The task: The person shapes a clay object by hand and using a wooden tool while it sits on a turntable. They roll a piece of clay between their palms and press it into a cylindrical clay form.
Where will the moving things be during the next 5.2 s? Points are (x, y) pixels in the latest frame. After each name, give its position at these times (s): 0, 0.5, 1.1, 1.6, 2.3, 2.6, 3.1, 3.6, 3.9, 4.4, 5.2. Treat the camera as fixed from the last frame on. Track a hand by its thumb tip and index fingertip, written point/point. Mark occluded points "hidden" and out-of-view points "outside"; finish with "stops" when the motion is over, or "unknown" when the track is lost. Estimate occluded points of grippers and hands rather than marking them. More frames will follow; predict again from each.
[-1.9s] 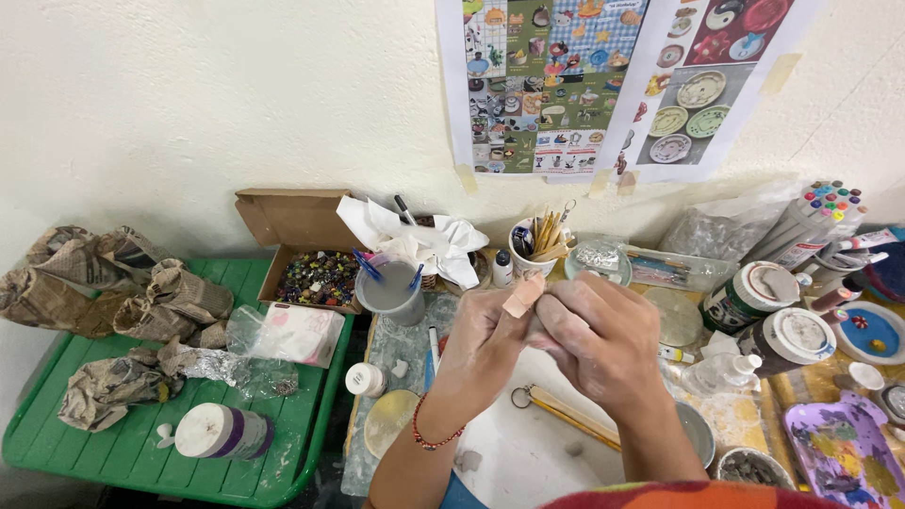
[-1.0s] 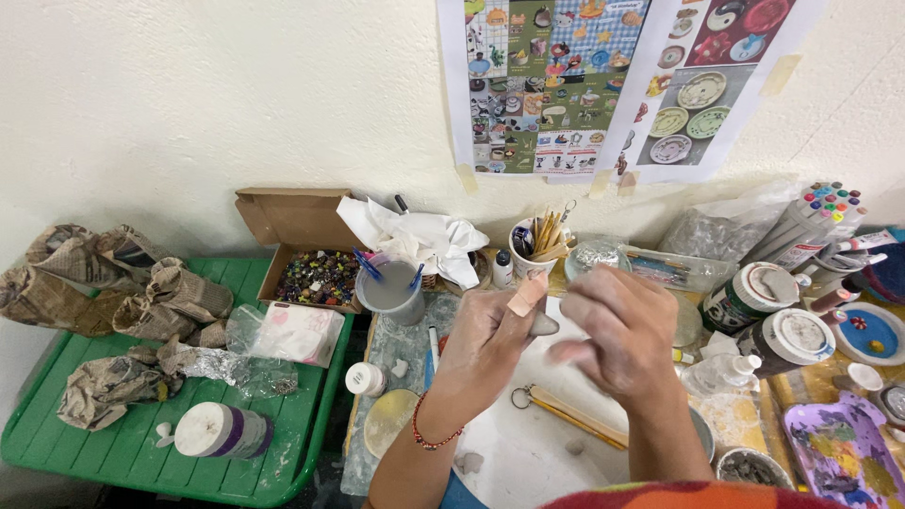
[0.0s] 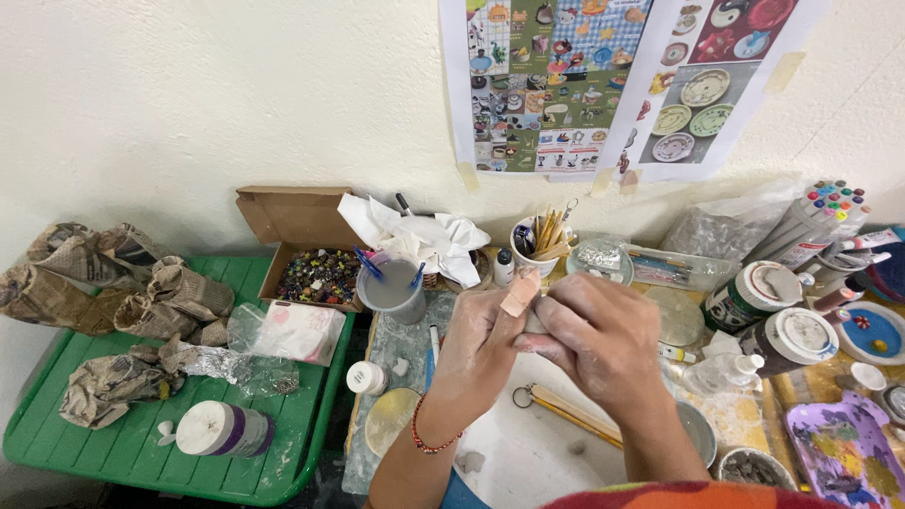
smooth grey clay piece: (536, 322) (543, 317) (535, 312) (544, 319) (538, 322) (538, 324) (538, 319) (523, 312) (525, 323) (550, 337) (525, 338)
left hand: (524, 282)/(508, 329) (532, 295)/(531, 313) (518, 286)/(523, 310) (539, 299)/(534, 316) (531, 280)/(524, 326) (532, 285)/(526, 334) (527, 280)/(526, 328) (506, 276)/(506, 322) (505, 283)/(511, 316) (530, 297)/(536, 333) (512, 323)/(502, 329)
right hand: (515, 348)/(545, 314) (544, 321)/(545, 319) (594, 304)/(577, 314) (559, 320)/(556, 321) (537, 343)/(556, 309) (535, 358)/(563, 316) (537, 338)/(565, 318) (546, 337)/(577, 293) (539, 338)/(556, 319) (550, 361)/(566, 325) (556, 344)/(559, 315)

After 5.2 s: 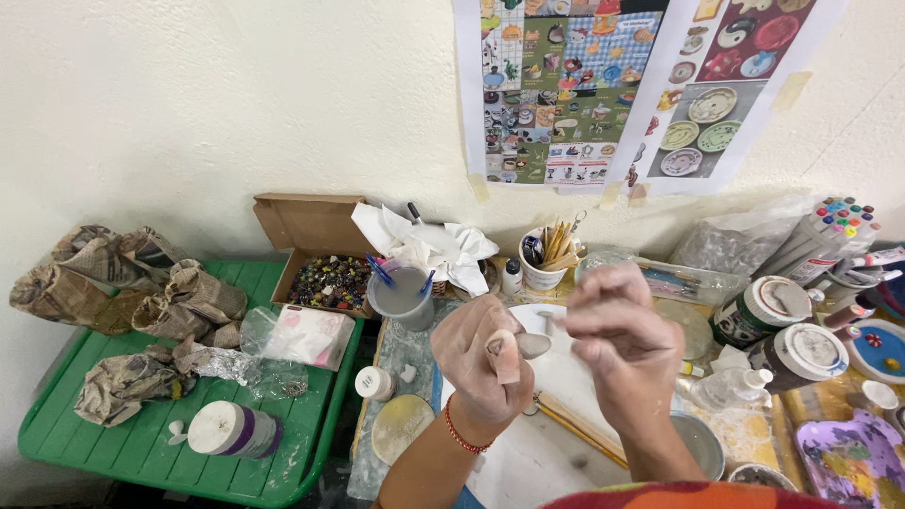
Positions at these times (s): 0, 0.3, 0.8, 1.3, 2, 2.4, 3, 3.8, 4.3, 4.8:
smooth grey clay piece: (533, 344) (536, 338) (536, 327) (543, 334) (543, 333) (540, 331) (548, 328) (548, 311) (551, 310) (574, 307)
left hand: (521, 329)/(511, 335) (520, 327)/(511, 327) (511, 301)/(520, 321) (530, 294)/(541, 333) (529, 291)/(538, 340) (523, 292)/(536, 330) (531, 315)/(529, 315) (523, 288)/(527, 305) (524, 289)/(542, 301) (566, 313)/(568, 314)
right hand: (564, 351)/(567, 322) (570, 341)/(574, 326) (558, 354)/(573, 310) (552, 359)/(567, 328) (557, 355)/(572, 339) (594, 339)/(589, 322) (549, 338)/(557, 315) (557, 313)/(557, 299) (556, 317)/(558, 297) (623, 324)/(597, 290)

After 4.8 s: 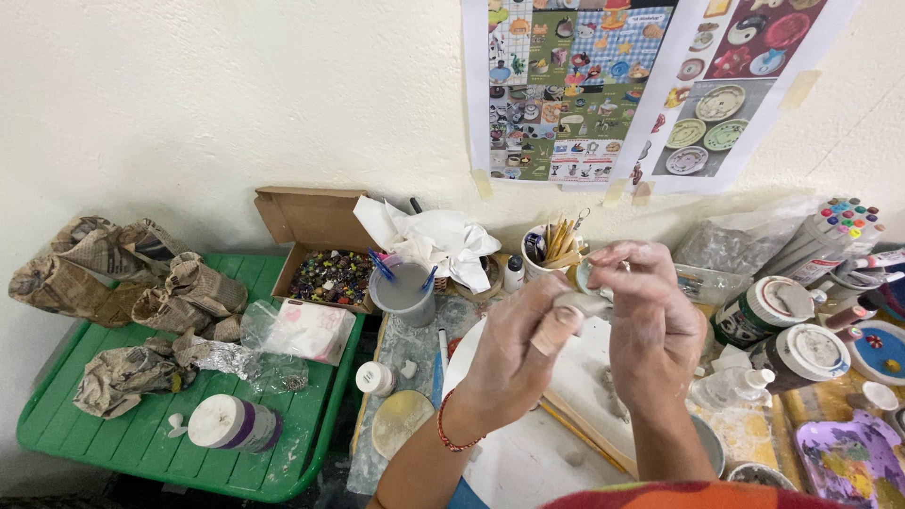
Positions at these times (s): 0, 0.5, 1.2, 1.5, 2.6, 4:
smooth grey clay piece: (583, 304) (608, 311) (588, 333) (597, 335) (572, 360) (534, 334)
left hand: (575, 310)/(576, 311) (608, 368)/(598, 290) (592, 358)/(575, 309) (592, 360)/(586, 320) (581, 373)/(588, 336) (513, 340)/(546, 341)
right hand: (632, 321)/(607, 287) (639, 337)/(622, 322) (613, 342)/(618, 334) (647, 356)/(635, 348) (604, 360)/(582, 350) (525, 363)/(577, 322)

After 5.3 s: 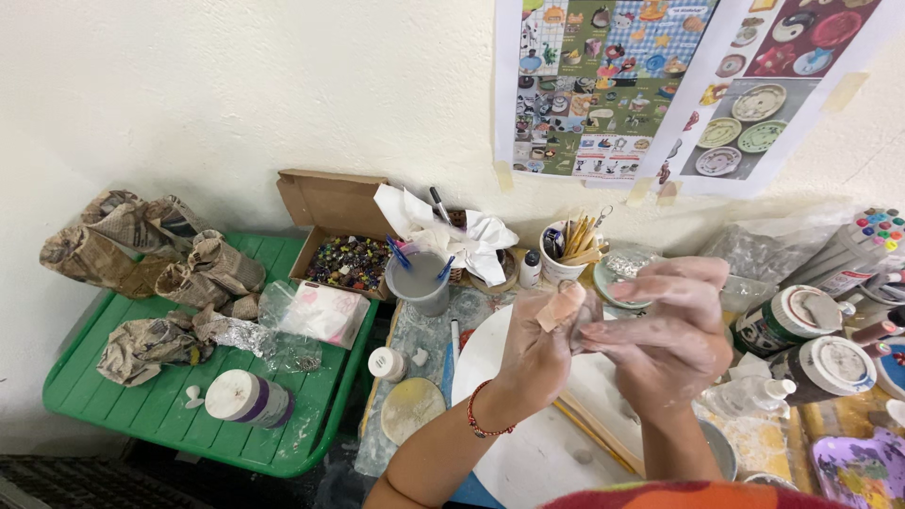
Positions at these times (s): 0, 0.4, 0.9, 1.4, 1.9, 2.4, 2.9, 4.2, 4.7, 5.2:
smooth grey clay piece: (580, 331) (570, 332) (568, 323) (572, 325) (565, 327) (561, 316) (562, 321) hidden hidden hidden
left hand: (568, 299)/(577, 338) (567, 300)/(589, 327) (551, 293)/(584, 318) (563, 294)/(592, 314) (554, 293)/(581, 319) (547, 292)/(572, 303) (550, 293)/(576, 311) (586, 350)/(586, 333) (586, 358)/(588, 340) (591, 360)/(590, 348)
right hand: (565, 344)/(590, 325) (558, 347)/(582, 324) (550, 351)/(578, 312) (555, 349)/(585, 311) (552, 340)/(582, 313) (549, 337)/(574, 315) (550, 343)/(576, 314) (643, 391)/(645, 364) (622, 476)/(626, 445) (676, 415)/(679, 398)

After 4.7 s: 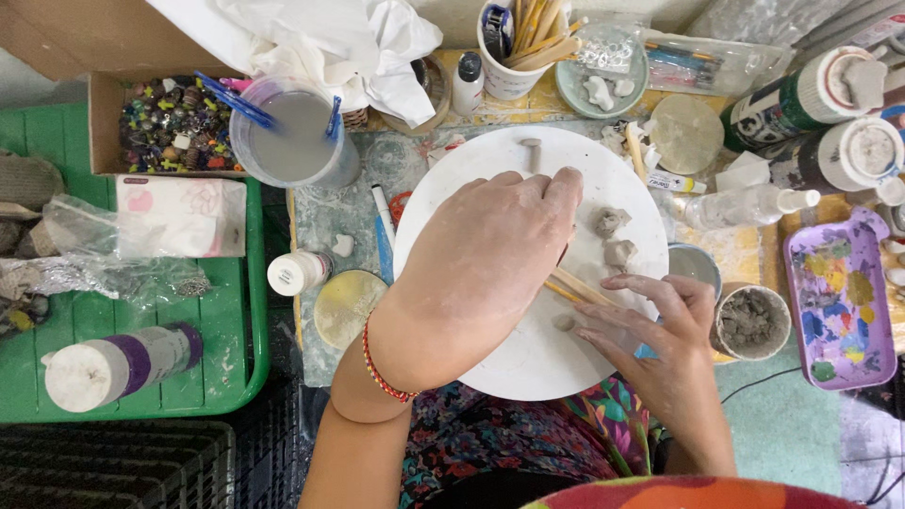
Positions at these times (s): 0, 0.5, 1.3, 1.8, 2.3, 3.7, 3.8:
left hand: (552, 238)/(553, 210) (559, 240)/(556, 220) (562, 239)/(555, 222) (553, 234)/(550, 208) (557, 238)/(552, 217) (569, 248)/(562, 235) (572, 248)/(567, 236)
right hand: (591, 337)/(594, 307) (647, 257)/(651, 238) (622, 284)/(637, 270) (650, 280)/(658, 264) (636, 285)/(650, 270) (647, 289)/(650, 268) (651, 288)/(657, 270)

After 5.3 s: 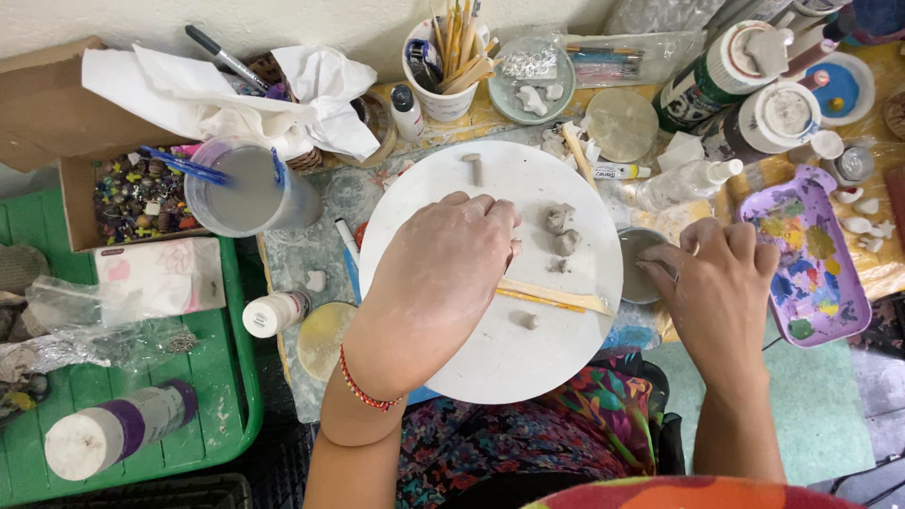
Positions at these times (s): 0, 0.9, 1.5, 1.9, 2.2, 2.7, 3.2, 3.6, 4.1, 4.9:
smooth grey clay piece: hidden hidden (501, 129) (509, 139) (496, 132) (506, 132) (506, 132) (511, 132) (519, 132) (524, 150)
small wet clay bit: hidden hidden (544, 192) (553, 273) (576, 249) (569, 268) (590, 324) (616, 314) hidden hidden
left hand: (508, 248)/(499, 240) (531, 255)/(524, 228) (527, 190)/(506, 101) (528, 189)/(515, 105) (516, 175)/(498, 93) (521, 174)/(506, 96) (522, 170)/(509, 97) (529, 173)/(514, 96) (530, 170)/(516, 94) (543, 192)/(531, 125)
right hand: (648, 271)/(653, 259) (627, 275)/(647, 261) (523, 230)/(573, 185) (530, 257)/(604, 231) (588, 229)/(630, 236) (602, 242)/(628, 241) (597, 319)/(639, 282) (607, 308)/(667, 257) (713, 364)/(733, 295) (519, 277)/(546, 238)

